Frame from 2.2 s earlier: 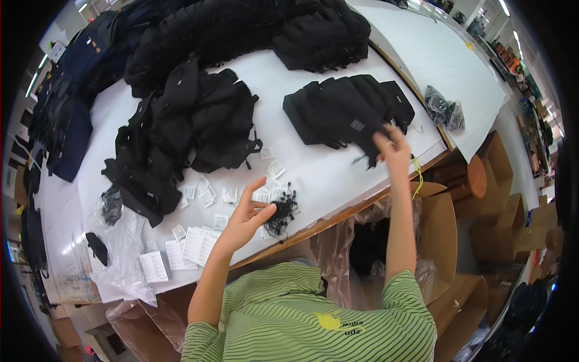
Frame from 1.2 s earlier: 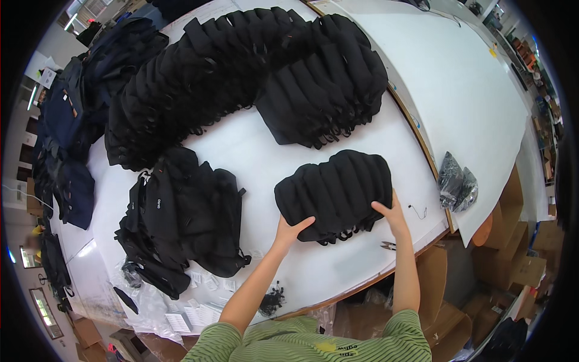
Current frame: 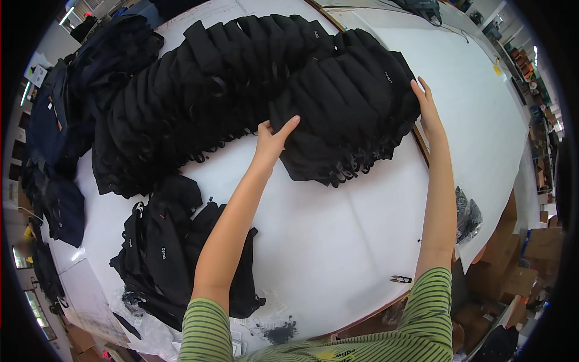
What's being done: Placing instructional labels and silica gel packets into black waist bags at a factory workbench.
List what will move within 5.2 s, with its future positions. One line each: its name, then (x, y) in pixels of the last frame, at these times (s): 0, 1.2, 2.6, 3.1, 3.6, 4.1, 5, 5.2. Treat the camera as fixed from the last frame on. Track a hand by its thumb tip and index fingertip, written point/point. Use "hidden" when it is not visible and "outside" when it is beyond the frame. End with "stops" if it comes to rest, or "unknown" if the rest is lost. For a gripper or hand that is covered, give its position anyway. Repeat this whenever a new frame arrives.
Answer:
stack of black pouches: (348, 107) (341, 134) stops
folded instruction tag: hidden (223, 342) (216, 354) outside outside outside outside (233, 361)
black tag string: hidden hidden (233, 322) (234, 346) outside outside outside outside
left hand: (298, 115)/(275, 123) (224, 340)/(214, 330) (210, 356)/(205, 351) outside/(212, 361) outside outside outside (226, 360)/(225, 356)
right hand: (412, 82)/(419, 80) (266, 323)/(264, 316) (244, 324)/(244, 319) (236, 315)/(237, 314) outside outside outside outside

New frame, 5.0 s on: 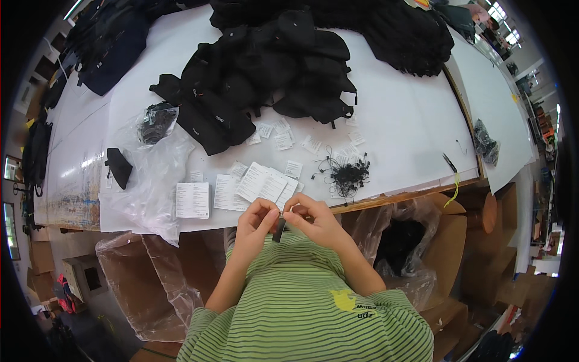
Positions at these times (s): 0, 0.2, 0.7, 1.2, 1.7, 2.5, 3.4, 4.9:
folded instruction tag: (279, 227) (286, 197) (306, 201) (314, 208) (302, 205) (276, 201) (289, 205) (335, 162)
black tag string: (281, 214) (290, 203) (313, 200) (320, 199) (311, 203) (278, 209) (285, 217) (335, 180)
black zip pouch: (204, 127) (204, 127) (199, 139) (280, 169) (264, 174) (254, 176) (259, 185) (280, 178)
left hand: (276, 213)/(277, 213) (276, 192)/(274, 191) (196, 139)/(181, 121) (282, 162)/(279, 141) (295, 200)/(289, 194) (242, 213)/(243, 212) (280, 225)/(276, 220) (274, 165)/(288, 163)
right hand: (286, 216)/(288, 215) (292, 207)/(294, 207) (315, 203)/(316, 203) (323, 205)/(324, 205) (317, 203)/(318, 202) (300, 211)/(303, 203) (294, 213)/(292, 215) (358, 175)/(349, 182)

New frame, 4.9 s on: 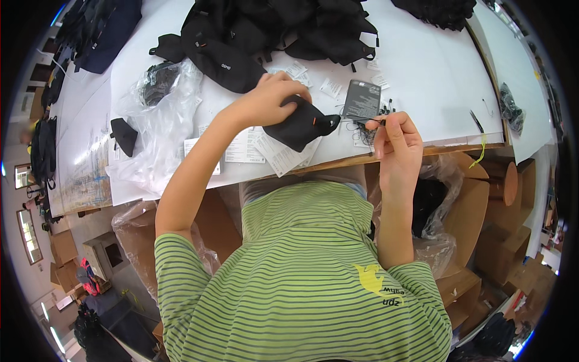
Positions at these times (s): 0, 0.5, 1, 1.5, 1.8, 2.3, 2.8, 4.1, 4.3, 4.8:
folded instruction tag: (362, 100) (357, 118) (360, 124) (364, 129) (366, 132) (411, 127) (400, 117) hidden hidden hidden
black tag string: (362, 120) (369, 124) (367, 138) (366, 151) (365, 158) (377, 156) hidden hidden hidden hidden
black zip pouch: (297, 124) (308, 104) (295, 96) (306, 196) (312, 219) (314, 212) (326, 218) (311, 197) (327, 176) (330, 136)
left hand: (290, 109)/(305, 106) (283, 106)/(281, 95) (275, 97)/(267, 86) (287, 207)/(282, 193) (300, 225)/(297, 217) (303, 209)/(297, 206) (313, 224)/(305, 216) (301, 100)/(301, 77) (298, 90)/(299, 76) (310, 133)/(299, 108)
right hand: (389, 116)/(378, 123) (391, 123)/(383, 126) (292, 175)/(292, 181) (344, 146)/(309, 156) (385, 132)/(354, 126) (436, 128)/(399, 107) (410, 116)/(397, 116) (334, 213)/(340, 199) (354, 196)/(360, 184) (355, 160)/(358, 149)

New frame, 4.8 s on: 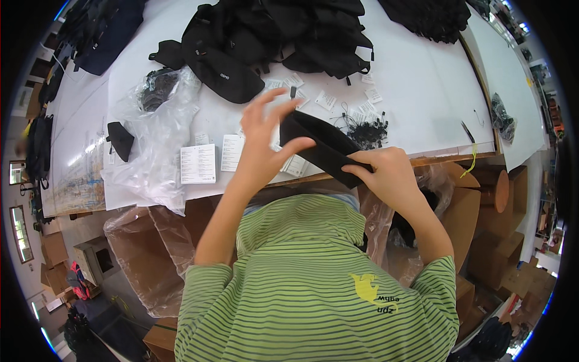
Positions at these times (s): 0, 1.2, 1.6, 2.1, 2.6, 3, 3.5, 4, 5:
black zip pouch: (324, 148) (321, 170) (283, 135) (303, 152) (291, 155) (279, 151) (262, 141) (264, 143) (298, 136)
left hand: (305, 145)/(295, 120) (331, 178)/(325, 158) (285, 134)/(288, 126) (304, 152)/(302, 134) (286, 152)/(294, 139) (275, 146)/(285, 135) (259, 136)/(273, 132) (264, 137)/(274, 130) (269, 138)/(250, 112)
right hand: (348, 171)/(351, 160) (354, 124)/(356, 119) (324, 177)/(327, 173) (329, 170)/(334, 165) (312, 178)/(317, 172) (300, 188)/(304, 181) (299, 201)/(301, 195) (296, 187)/(298, 181) (336, 160)/(338, 142)

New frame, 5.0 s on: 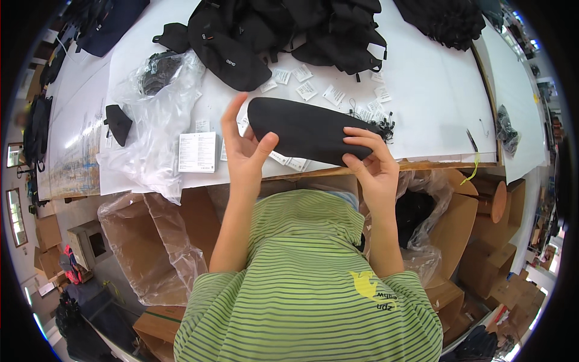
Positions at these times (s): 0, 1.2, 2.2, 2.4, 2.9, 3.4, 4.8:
black zip pouch: (308, 131) (411, 83) stops
folded instruction tag: (276, 136) (276, 136) (289, 137) (286, 139) (300, 153) (295, 158) (310, 155)
black tag string: hidden hidden (388, 92) (389, 88) (324, 136) (321, 139) (320, 146)
bundle of black tag strings: (380, 127) (367, 133) (349, 120) stops
left hand: (276, 130)/(257, 102) (233, 108)/(221, 87) (301, 144)/(282, 119) (300, 144)/(290, 131) (311, 152)/(306, 141) (305, 153)/(302, 142) (215, 34)/(200, 34)
right hand: (343, 158)/(347, 140) (349, 116)/(350, 109) (390, 91)/(392, 89) (388, 86)/(391, 83) (325, 143)/(330, 140) (323, 148)/(327, 145) (323, 154)/(325, 156)

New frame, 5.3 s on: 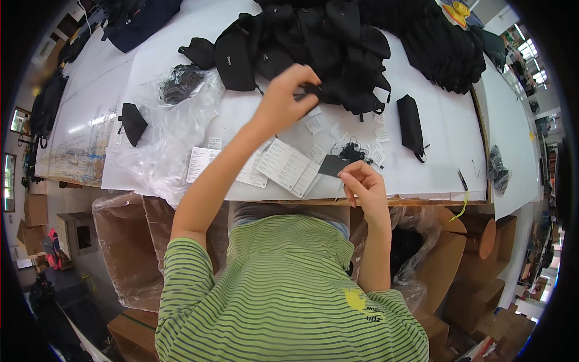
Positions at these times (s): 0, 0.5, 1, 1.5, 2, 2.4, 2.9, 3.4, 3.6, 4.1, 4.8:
folded instruction tag: (334, 166) (326, 182) (316, 200) (323, 195) (312, 204) (311, 207) (312, 208) (328, 203) (333, 207) (345, 217) (348, 214)
black tag string: (340, 179) (335, 180) (329, 181) (328, 182) (327, 182) (327, 184) (327, 185) (338, 191) (343, 193) (354, 200) hidden
black zip pouch: (306, 91) (314, 142) (307, 150) (306, 148) (304, 150) (305, 150) (306, 151) (304, 153) (304, 154) (316, 145) (311, 166)
left hand: (310, 95)/(310, 83) (314, 176)/(314, 167) (302, 165)/(301, 163) (320, 184)/(317, 182) (321, 187)/(318, 186) (320, 189)/(316, 187) (321, 189)/(316, 187) (322, 208)/(319, 204) (334, 222)/(331, 219) (308, 169)/(317, 152) (299, 183)/(306, 169)
right hand: (343, 173)/(343, 175) (326, 177)/(328, 175) (354, 175)/(355, 172) (345, 174)/(345, 170) (333, 176)/(333, 180) (331, 176)/(334, 180) (330, 176)/(333, 180) (320, 178)/(324, 176) (298, 178)/(306, 156) (345, 162)/(347, 156) (348, 175)/(349, 167)

